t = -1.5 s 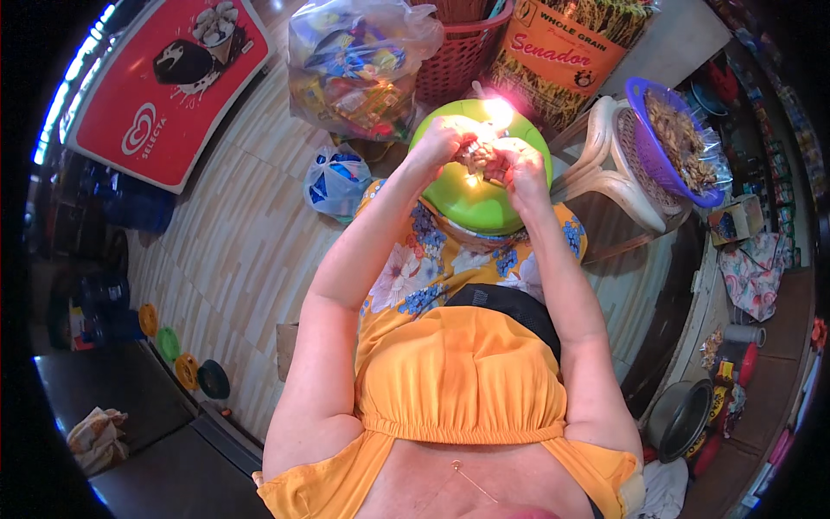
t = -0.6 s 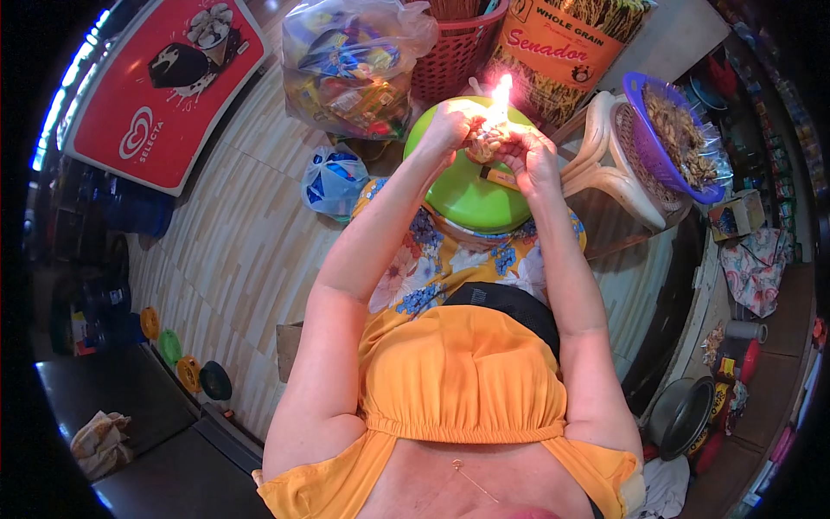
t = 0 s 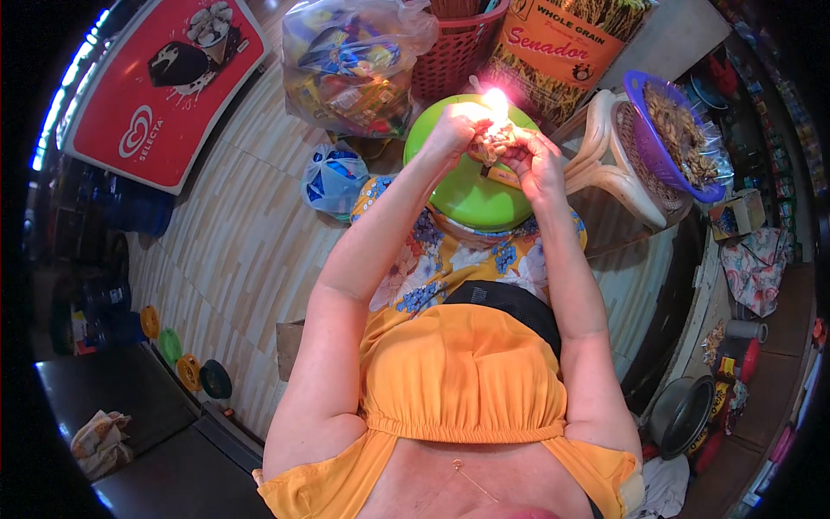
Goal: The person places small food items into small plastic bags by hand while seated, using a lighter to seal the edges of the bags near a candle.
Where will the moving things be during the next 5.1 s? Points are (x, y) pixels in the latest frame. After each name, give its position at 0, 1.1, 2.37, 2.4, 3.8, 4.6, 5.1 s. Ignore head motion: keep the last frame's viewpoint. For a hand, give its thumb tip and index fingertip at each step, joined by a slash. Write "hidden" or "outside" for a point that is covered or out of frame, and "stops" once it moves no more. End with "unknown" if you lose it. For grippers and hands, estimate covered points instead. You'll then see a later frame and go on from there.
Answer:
small clear plastic bag of brown snacks: (495, 141) (481, 199) (487, 155) (486, 154) (652, 253) hidden hidden
left hand: (490, 116)/(496, 115) (476, 165)/(480, 167) (478, 131)/(483, 129) (478, 129)/(483, 127) (503, 210)/(506, 199) (501, 237)/(505, 228) (505, 241)/(508, 229)
right hand: (523, 132)/(517, 131) (500, 185)/(500, 188) (500, 137)/(497, 136) (501, 135)/(498, 133) (663, 269)/(663, 264) (721, 164)/(730, 164) (715, 151)/(719, 151)

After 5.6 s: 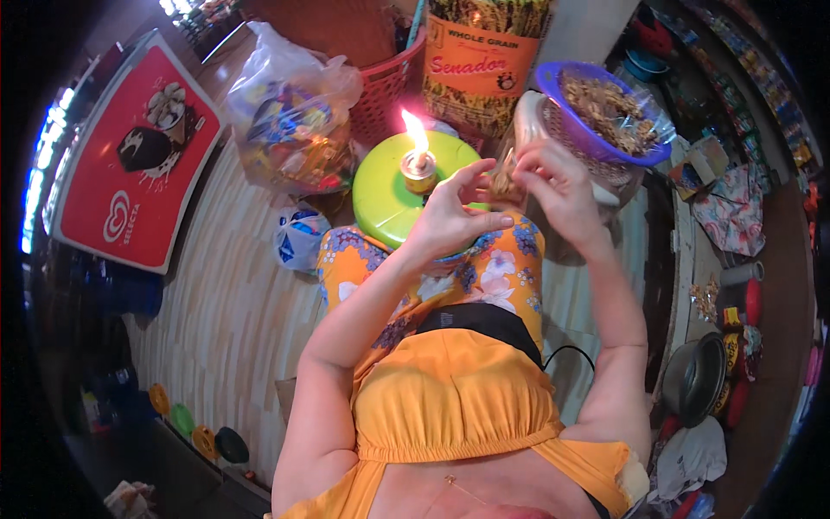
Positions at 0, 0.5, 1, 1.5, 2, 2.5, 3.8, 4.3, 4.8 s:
small clear plastic bag of brown snacks: (504, 182) (445, 207) (433, 218) (426, 220) (419, 220) (412, 209) (403, 193) (405, 174) (407, 164)
left hand: (507, 219)/(494, 172) (454, 211)/(450, 190) (425, 198)/(427, 196) (419, 197)/(420, 196) (413, 196)/(424, 198) (406, 187)/(416, 190) (405, 172)/(408, 180) (399, 152)/(405, 157) (400, 143)/(407, 147)
right hand: (523, 176)/(525, 170) (462, 197)/(455, 191) (452, 198)/(445, 197) (441, 196)/(437, 192) (434, 199)/(425, 194) (422, 187)/(417, 189) (416, 180)/(414, 174) (425, 164)/(420, 160) (424, 153)/(423, 156)

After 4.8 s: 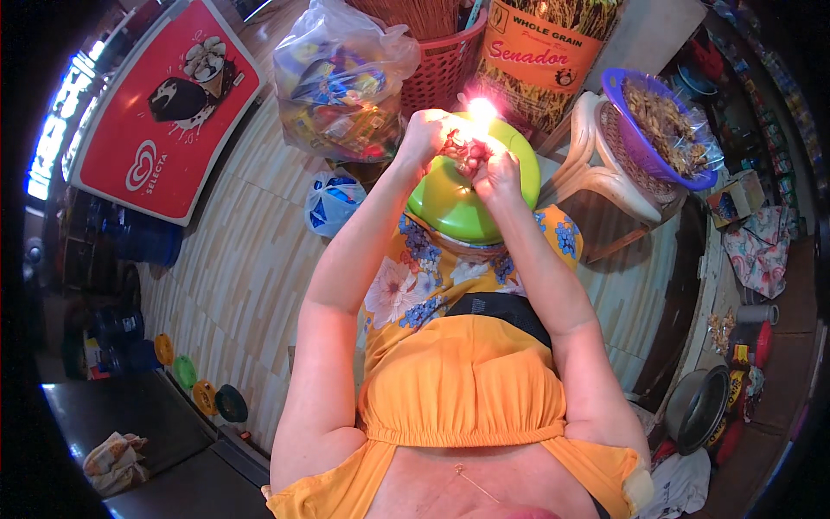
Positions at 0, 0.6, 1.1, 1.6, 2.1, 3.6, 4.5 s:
small clear plastic bag of brown snacks: (462, 145) (469, 155) (453, 169) (456, 142) (460, 138) (461, 158) (473, 166)
left hand: (458, 122)/(464, 128) (468, 128)/(470, 134) (455, 148)/(459, 153) (452, 122)/(458, 126) (463, 118)/(468, 123) (453, 131)/(459, 138) (466, 142)/(476, 144)
right hand: (480, 137)/(478, 140) (487, 143)/(489, 147) (472, 158)/(470, 156) (476, 139)/(472, 140) (484, 133)/(480, 138) (480, 148)/(476, 141) (492, 155)/(488, 156)

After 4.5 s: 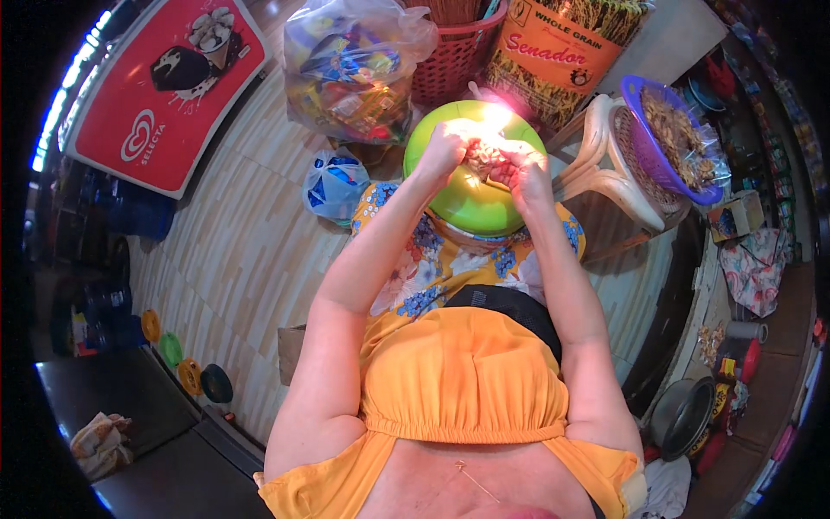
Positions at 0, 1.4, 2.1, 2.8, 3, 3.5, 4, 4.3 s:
small clear plastic bag of brown snacks: (485, 156) (489, 144) (497, 145) (501, 153) (498, 163) (490, 192) (485, 194) (481, 182)
left hand: (481, 131)/(490, 134) (483, 113)/(493, 118) (487, 124)/(494, 126) (496, 129)/(499, 131) (496, 136)/(499, 136) (452, 146)/(475, 156) (480, 167)/(485, 172) (474, 160)/(479, 162)
right hand: (505, 146)/(501, 147) (515, 132)/(508, 133) (520, 140)/(515, 138) (525, 146)/(523, 146) (524, 154)/(522, 155) (509, 179)/(510, 183) (504, 179)/(505, 183) (500, 169)/(498, 171)

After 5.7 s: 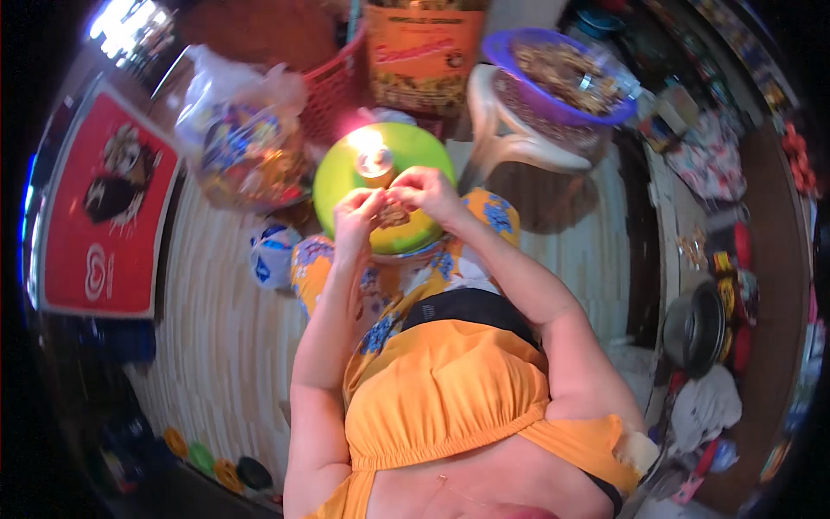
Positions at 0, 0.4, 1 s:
small clear plastic bag of brown snacks: (392, 210) (501, 206) hidden
left hand: (381, 191)/(386, 194) (418, 219)/(421, 210) (434, 238)/(436, 230)
right hand: (394, 193)/(394, 194) (513, 195)/(511, 197) (663, 187)/(660, 185)

